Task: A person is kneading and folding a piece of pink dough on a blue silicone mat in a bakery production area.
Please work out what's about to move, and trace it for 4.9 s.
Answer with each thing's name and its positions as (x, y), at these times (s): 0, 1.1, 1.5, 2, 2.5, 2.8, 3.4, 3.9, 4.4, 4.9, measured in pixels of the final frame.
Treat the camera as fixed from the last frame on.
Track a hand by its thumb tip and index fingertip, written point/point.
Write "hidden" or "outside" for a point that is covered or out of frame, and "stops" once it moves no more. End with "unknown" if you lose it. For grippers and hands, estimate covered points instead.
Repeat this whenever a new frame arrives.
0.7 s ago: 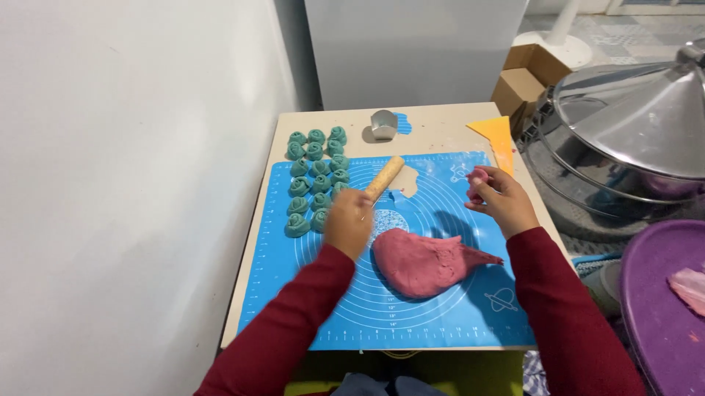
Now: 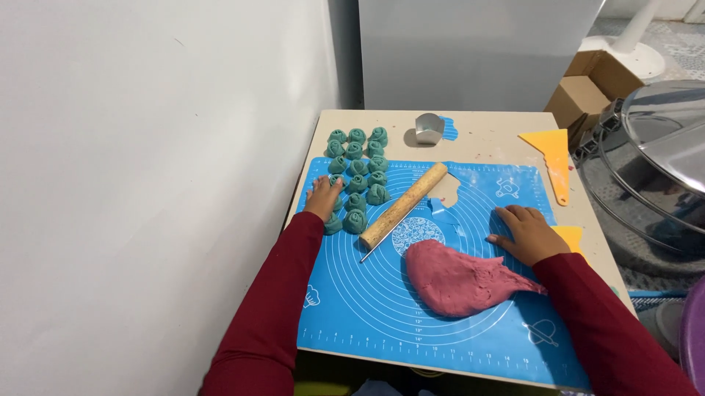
small piece of pink dough: hidden (515, 214) (531, 210) (516, 207) (508, 208) (493, 203) (501, 220) (513, 225) (511, 266) (535, 258)
left hand: (343, 176)/(327, 176) (327, 189)/(328, 174) (420, 384)/outside outside (370, 394)/(372, 395) (412, 307)/(417, 294) (463, 238)/(464, 231) (471, 253)/(468, 254) stops
right hand: (493, 237)/(497, 211) (512, 217)/(508, 202) (525, 214)/(524, 199) (509, 213)/(509, 198) (499, 213)/(498, 196) (488, 208)/(488, 187) (496, 223)/(490, 207) (516, 250)/(500, 220) (518, 288)/(502, 262) (538, 267)/(525, 254)

